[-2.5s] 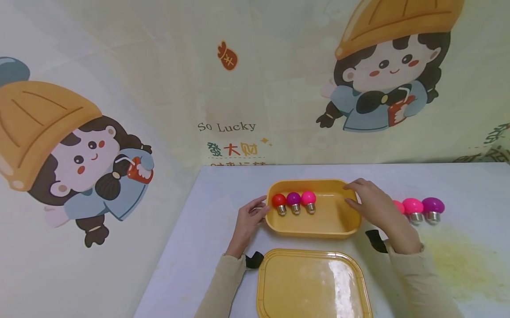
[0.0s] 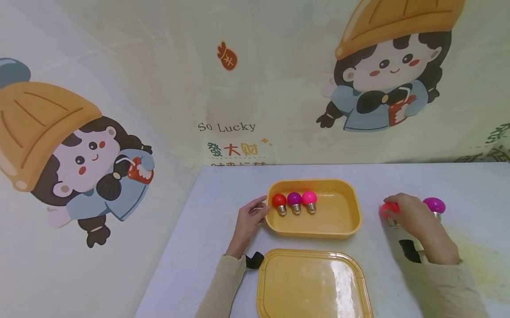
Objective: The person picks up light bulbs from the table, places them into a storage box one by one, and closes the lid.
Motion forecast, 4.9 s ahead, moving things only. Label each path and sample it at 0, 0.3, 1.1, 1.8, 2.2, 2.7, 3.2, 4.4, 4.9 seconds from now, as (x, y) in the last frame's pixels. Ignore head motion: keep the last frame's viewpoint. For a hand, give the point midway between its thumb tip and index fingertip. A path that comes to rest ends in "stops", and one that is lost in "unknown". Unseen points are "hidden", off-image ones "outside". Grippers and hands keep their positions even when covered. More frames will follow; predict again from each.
coral pink light bulb: (390, 213) (387, 212) (376, 202) (365, 197) (359, 195) (348, 195) (338, 197) (327, 196) (325, 196)
right hand: (390, 213) (387, 212) (374, 201) (363, 196) (356, 195) (344, 195) (337, 196) (323, 194) (323, 194)

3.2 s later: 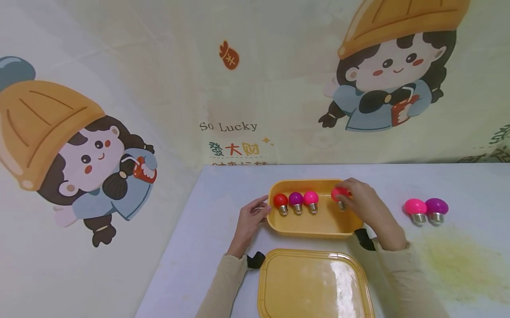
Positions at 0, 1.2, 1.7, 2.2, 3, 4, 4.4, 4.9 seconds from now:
coral pink light bulb: (340, 197) (329, 196) (327, 197) (326, 199) stops
right hand: (339, 196) (325, 194) (324, 194) (323, 195) (330, 192) (358, 193) (371, 196) (386, 199)

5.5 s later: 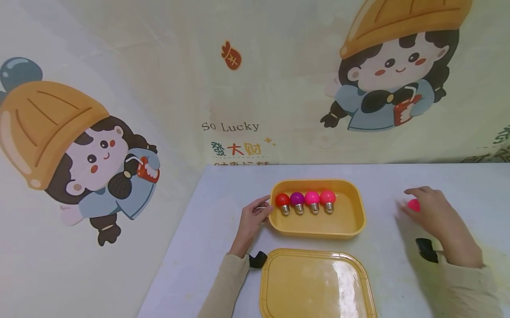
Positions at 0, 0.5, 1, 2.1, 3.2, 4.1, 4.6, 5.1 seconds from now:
hot pink light bulb: (417, 208) (416, 209) (414, 211) (401, 204) (378, 203) (355, 204) (341, 208) (331, 214)
right hand: (408, 203) (412, 209) (415, 212) (399, 205) (376, 203) (352, 207) (339, 209) (328, 216)

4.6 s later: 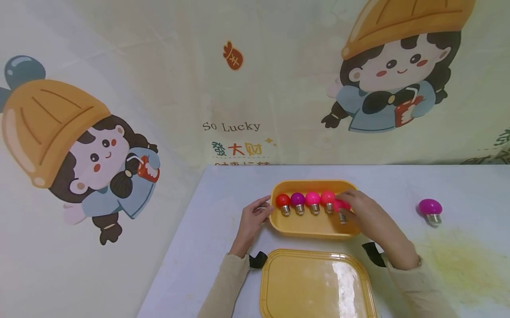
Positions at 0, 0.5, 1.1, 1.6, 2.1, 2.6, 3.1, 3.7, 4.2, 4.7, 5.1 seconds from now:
hot pink light bulb: (342, 208) (332, 215) (325, 219) stops
right hand: (339, 209) (328, 217) (323, 218) (322, 219) (327, 217) (344, 211) (362, 209) (385, 207) (405, 207) (419, 207) (426, 211)

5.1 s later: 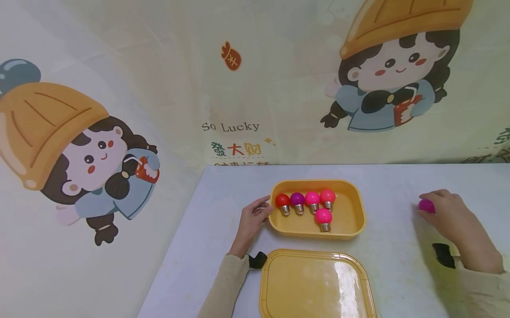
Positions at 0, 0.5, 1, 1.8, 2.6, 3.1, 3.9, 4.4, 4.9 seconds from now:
purple light bulb: (427, 208) (427, 208) (423, 206) (398, 203) (375, 205) (368, 204) (352, 204) (344, 207) (340, 210)
right hand: (426, 210) (428, 211) (424, 209) (396, 207) (374, 209) (366, 209) (350, 210) (342, 213) (339, 215)

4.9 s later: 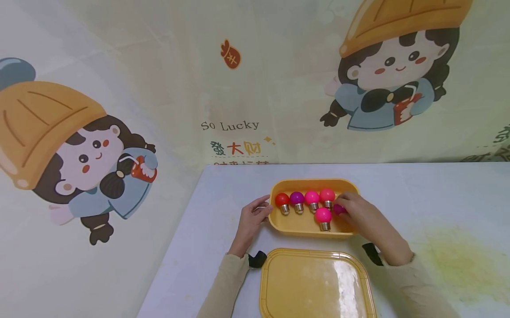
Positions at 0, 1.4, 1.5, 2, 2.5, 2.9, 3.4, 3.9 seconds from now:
left hand: (272, 203) (272, 202) (272, 202) (264, 207) (261, 220) (264, 233) (267, 245) (271, 252)
right hand: (338, 214) (342, 212) (344, 213) (353, 214) (362, 224) (368, 235) (363, 253) (354, 259)

